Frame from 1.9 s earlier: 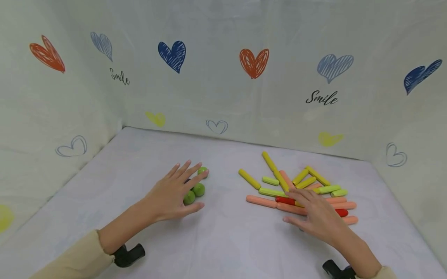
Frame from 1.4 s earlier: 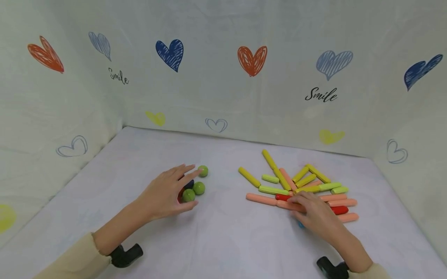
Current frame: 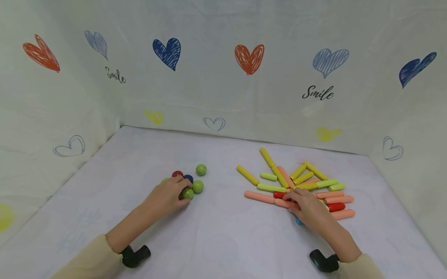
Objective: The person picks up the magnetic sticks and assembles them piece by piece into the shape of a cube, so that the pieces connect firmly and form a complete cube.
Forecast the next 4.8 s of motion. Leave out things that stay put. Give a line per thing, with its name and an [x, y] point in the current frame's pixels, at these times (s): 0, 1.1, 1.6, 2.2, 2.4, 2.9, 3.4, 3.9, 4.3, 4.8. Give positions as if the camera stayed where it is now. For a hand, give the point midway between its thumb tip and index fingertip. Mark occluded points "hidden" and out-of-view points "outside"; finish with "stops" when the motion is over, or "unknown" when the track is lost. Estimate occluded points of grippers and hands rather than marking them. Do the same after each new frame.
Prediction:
green magnetic ball: [187, 194] [194, 196] [203, 209] [207, 215] [207, 216] [207, 216] [206, 217] stops
pink magnetic stick: [286, 204] [285, 204] [284, 204] [262, 208] [248, 214] [228, 219] stops
left hand: [185, 197] [192, 200] [203, 213] [207, 219] [207, 219] [207, 218] [209, 220] [211, 223] stops
right hand: [285, 207] [282, 206] [281, 206] [259, 210] [246, 217] [224, 223] [222, 223] [221, 225] [220, 223] [212, 193]

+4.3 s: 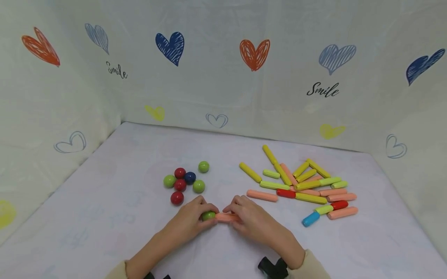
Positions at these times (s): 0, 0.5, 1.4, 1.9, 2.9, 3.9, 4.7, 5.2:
green magnetic ball: [198, 186] [198, 186] [199, 186] [199, 186] [250, 199] [260, 220] stops
right hand: [224, 221] [216, 191] [196, 187] [197, 187] [249, 203] [259, 223] [258, 221] [264, 198]

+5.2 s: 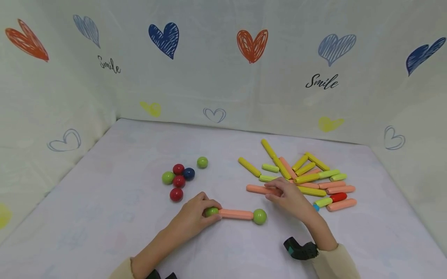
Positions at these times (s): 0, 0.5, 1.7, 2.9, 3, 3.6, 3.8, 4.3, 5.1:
green magnetic ball: [168, 177] [168, 177] [168, 177] [168, 177] [168, 177] [168, 177] [168, 177] [168, 177] [205, 164]
left hand: [219, 217] [220, 216] [219, 216] [204, 198] [198, 193] [163, 174] [162, 176] [164, 178] [202, 166]
right hand: [264, 193] [266, 198] [259, 201] [256, 205] stops

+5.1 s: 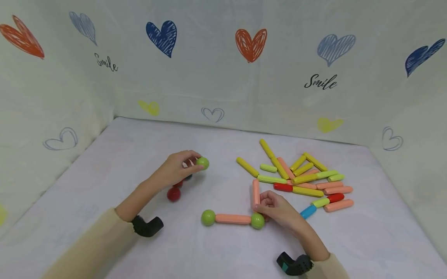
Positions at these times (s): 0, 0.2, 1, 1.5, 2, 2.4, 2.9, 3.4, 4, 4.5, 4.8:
green magnetic ball: [203, 164] [221, 166] [246, 176] [253, 176] [252, 176] [252, 177] [252, 179] stops
pink magnetic stick: [339, 205] [339, 205] [339, 205] [339, 205] [339, 205] [339, 205] [339, 205] [339, 205] [340, 209] [331, 200] [290, 176]
left hand: [200, 165] [218, 166] [245, 177] [252, 176] [249, 175] [231, 192] [209, 223] stops
right hand: [253, 205] [253, 204] [252, 204] [253, 202] [253, 203] [253, 203] [254, 203] [265, 202] [336, 209] [329, 202] [291, 182]

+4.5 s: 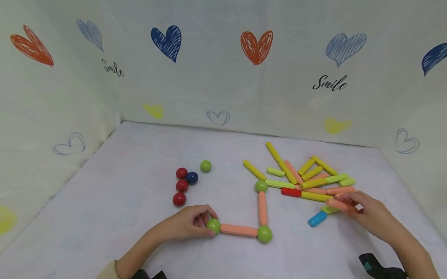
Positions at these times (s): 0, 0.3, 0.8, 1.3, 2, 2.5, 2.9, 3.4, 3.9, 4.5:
pink magnetic stick: [342, 206] [298, 181] [242, 175] [237, 182] stops
left hand: [213, 230] [213, 230] [213, 230] [213, 230] [212, 230] [210, 222] [206, 179] [205, 164] [207, 166] [212, 170]
right hand: [340, 208] [299, 188] [244, 179] [238, 185] stops

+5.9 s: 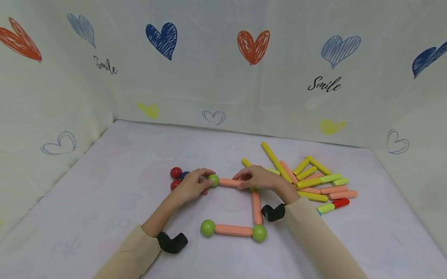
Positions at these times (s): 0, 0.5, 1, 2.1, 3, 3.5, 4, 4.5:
pink magnetic stick: [288, 172] [288, 172] [288, 172] [289, 168] [242, 186] [212, 199] stops
right hand: [234, 184] [261, 163] [290, 165] [289, 169] [240, 186] [210, 201] [208, 199] [209, 202]

